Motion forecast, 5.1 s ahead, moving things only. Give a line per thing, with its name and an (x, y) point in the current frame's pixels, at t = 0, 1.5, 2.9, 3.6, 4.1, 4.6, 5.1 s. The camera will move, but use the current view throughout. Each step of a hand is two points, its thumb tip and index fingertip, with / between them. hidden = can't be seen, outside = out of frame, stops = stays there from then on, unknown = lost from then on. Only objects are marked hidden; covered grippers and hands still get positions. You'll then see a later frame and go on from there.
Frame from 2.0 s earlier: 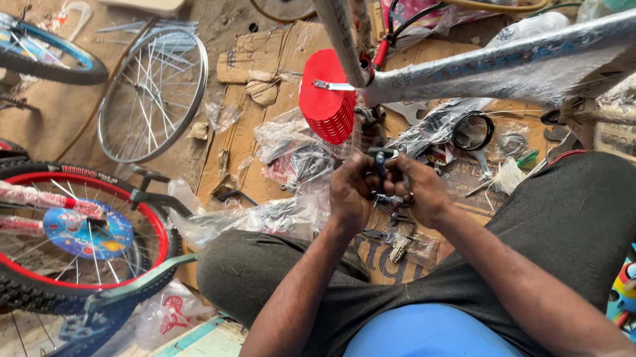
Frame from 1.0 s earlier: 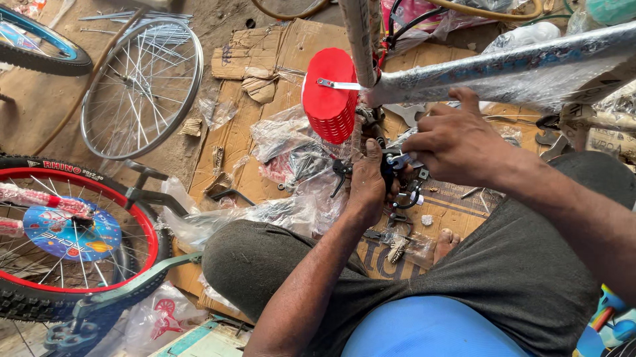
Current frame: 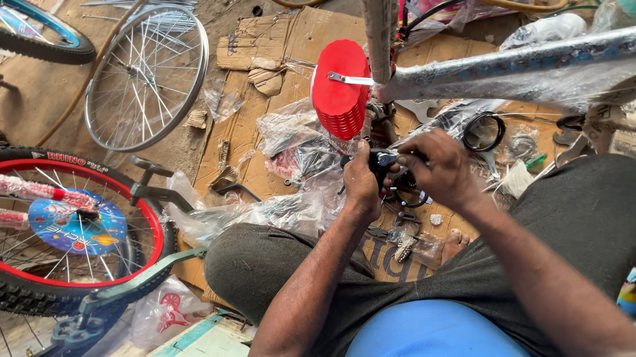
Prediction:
black caliper brake: (394, 178) (403, 175) (409, 174) stops
small steel wrench: (394, 159) (407, 149) (422, 135) (418, 134) (415, 133) (415, 125) (418, 127)
left hand: (358, 142)/(388, 159) (374, 140)/(394, 163) (392, 155)/(387, 166) (397, 165)/(390, 168) (405, 160)/(408, 158) (409, 172)/(403, 165) (392, 151)/(406, 165)
right hand: (399, 153)/(401, 153) (406, 154)/(414, 153) (425, 146)/(416, 133) (428, 149)/(402, 129) (426, 139)/(411, 120) (409, 137)/(411, 148) (413, 143)/(407, 145)

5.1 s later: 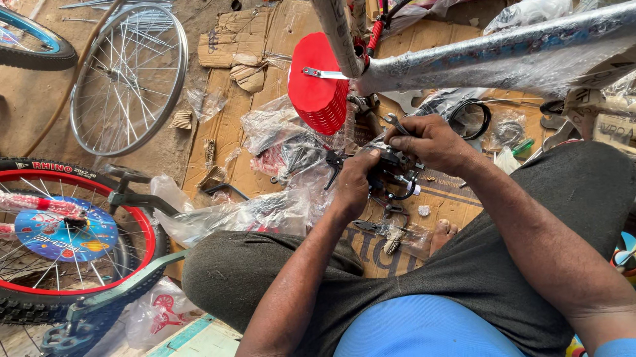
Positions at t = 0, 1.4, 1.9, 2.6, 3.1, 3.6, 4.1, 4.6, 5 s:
black caliper brake: (395, 171) (397, 172) (404, 181) (395, 177) (398, 172) (397, 180) (339, 187) (289, 192) (289, 192)
black caliper brake: hidden hidden hidden hidden hidden hidden (399, 179) (389, 146) (364, 152)
left hand: (373, 150)/(388, 164) (394, 157)/(395, 158) (410, 178)/(400, 184) (380, 153)/(392, 171) (378, 137)/(395, 144) (391, 156)/(376, 176) (359, 175)/(351, 172) (368, 130)/(383, 144) (355, 125)/(380, 131)
right hand: (393, 141)/(388, 143) (405, 158)/(391, 140) (399, 141)/(387, 133) (414, 95)/(411, 102) (398, 140)/(391, 142) (406, 159)/(403, 157) (402, 186)/(411, 178) (409, 144)/(402, 135) (399, 126)/(396, 119)

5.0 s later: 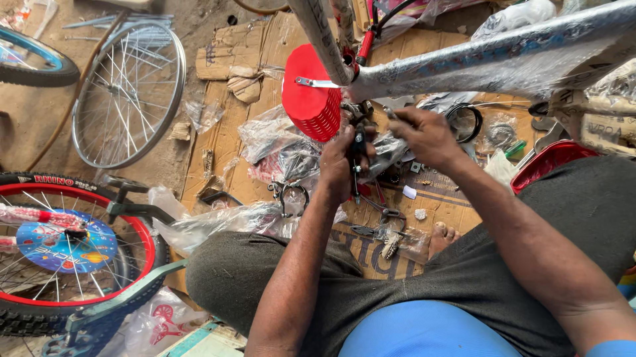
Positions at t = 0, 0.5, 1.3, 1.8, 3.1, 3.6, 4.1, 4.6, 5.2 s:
black caliper brake: (358, 154) (365, 152) (375, 165) (370, 150) (368, 153) stops
small steel wrench: (391, 115) (379, 141) (376, 143) (375, 145) (382, 143) (384, 166) (375, 161) (377, 170) (380, 167)
left hand: (348, 127)/(373, 133) (351, 126)/(368, 144) (371, 142)/(372, 153) (353, 132)/(359, 127) (349, 128)/(363, 137) (350, 127)/(375, 150) (348, 129)/(371, 146) (346, 131)/(367, 146) (350, 135)/(366, 144)
right hand: (392, 128)/(388, 120) (377, 148)/(375, 149) (395, 136)/(392, 131) (363, 143)/(371, 137) (369, 143)/(375, 135) (365, 157)/(372, 142) (378, 148)/(362, 143) (367, 157)/(364, 143) (359, 157)/(367, 146)

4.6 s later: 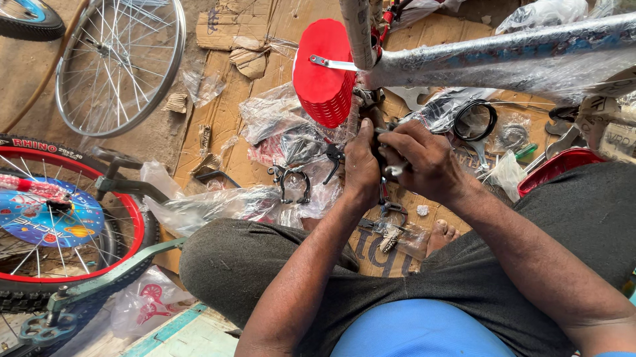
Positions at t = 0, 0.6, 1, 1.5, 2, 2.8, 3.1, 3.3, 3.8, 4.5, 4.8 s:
black caliper brake: (383, 149) (383, 150) (378, 147) (381, 147) (383, 142) (380, 153) (392, 159) (386, 157) (380, 151) (374, 147) (369, 122)
small steel wrench: (396, 169) (400, 165) (391, 155) (390, 139) (395, 133) (392, 147) (394, 139) (387, 148) (385, 144) (381, 143) (392, 140)
left hand: (365, 123)/(386, 140) (368, 127)/(384, 138) (353, 121)/(373, 139) (359, 118)/(373, 141) (375, 123)/(375, 146) (360, 116)/(373, 129) (373, 122)/(376, 148) (359, 123)/(369, 154) (356, 121)/(365, 147) (358, 127)/(367, 150) (367, 124)/(359, 146)
right hand: (386, 154)/(385, 138) (377, 152)/(388, 141) (376, 142)/(385, 136) (404, 144)/(399, 139) (407, 133)/(401, 142) (401, 165)/(397, 162) (404, 146)/(401, 144) (396, 153)/(396, 150) (387, 149)/(388, 144) (380, 146)/(383, 148) (416, 127)/(417, 124)

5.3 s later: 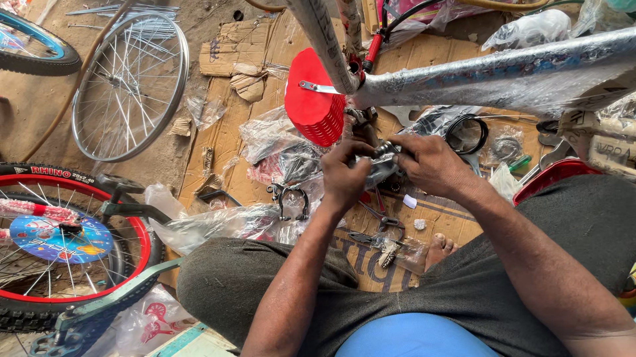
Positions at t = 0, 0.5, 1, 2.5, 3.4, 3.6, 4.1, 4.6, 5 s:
black caliper brake: (381, 161) (375, 161) (382, 160) (385, 173) (386, 173) (387, 173) (381, 166) (386, 167) (398, 179)
small steel wrench: (396, 149) (382, 140) (403, 123) (399, 133) (395, 139) (398, 140) (389, 146) hidden hidden
left hand: (364, 159)/(369, 151) (356, 154)/(367, 145) (379, 160)/(381, 144) (363, 142)/(391, 165) (369, 139)/(397, 157) (372, 145)/(397, 154) (393, 159)/(394, 155) (390, 161)/(391, 161) (419, 185)/(408, 193)
right hand: (395, 154)/(384, 140) (387, 149)/(378, 136) (396, 135)/(400, 144) (381, 151)/(388, 149) (384, 147)/(393, 152) (384, 144)/(400, 149) (397, 151)/(386, 142) (405, 162)/(390, 149) (388, 148)/(383, 141)

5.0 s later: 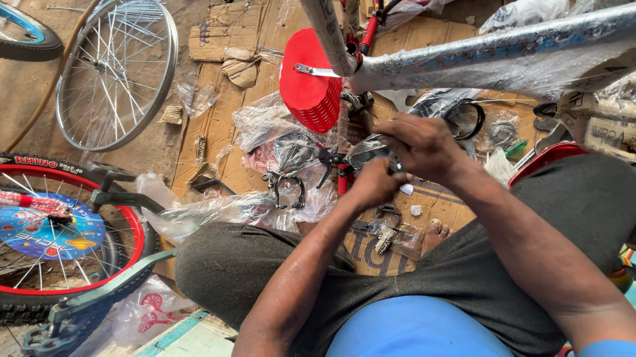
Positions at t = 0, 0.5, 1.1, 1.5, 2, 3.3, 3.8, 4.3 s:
black caliper brake: (393, 169) (392, 199) (368, 152) (376, 154) (370, 152) (373, 149) (363, 140) (355, 123)
left hand: (414, 174)/(403, 182) (408, 202)/(394, 208) (374, 139)/(376, 141) (379, 143)/(377, 141) (384, 147)/(376, 148) (380, 146)/(372, 153) (330, 122)/(358, 119) (311, 116)/(346, 101)
right hand: (383, 137)/(378, 130) (368, 140)/(370, 139) (416, 131)/(405, 108) (392, 137)/(379, 126) (397, 130)/(387, 121) (391, 147)/(385, 148) (373, 139)/(361, 136) (359, 149)/(362, 143)

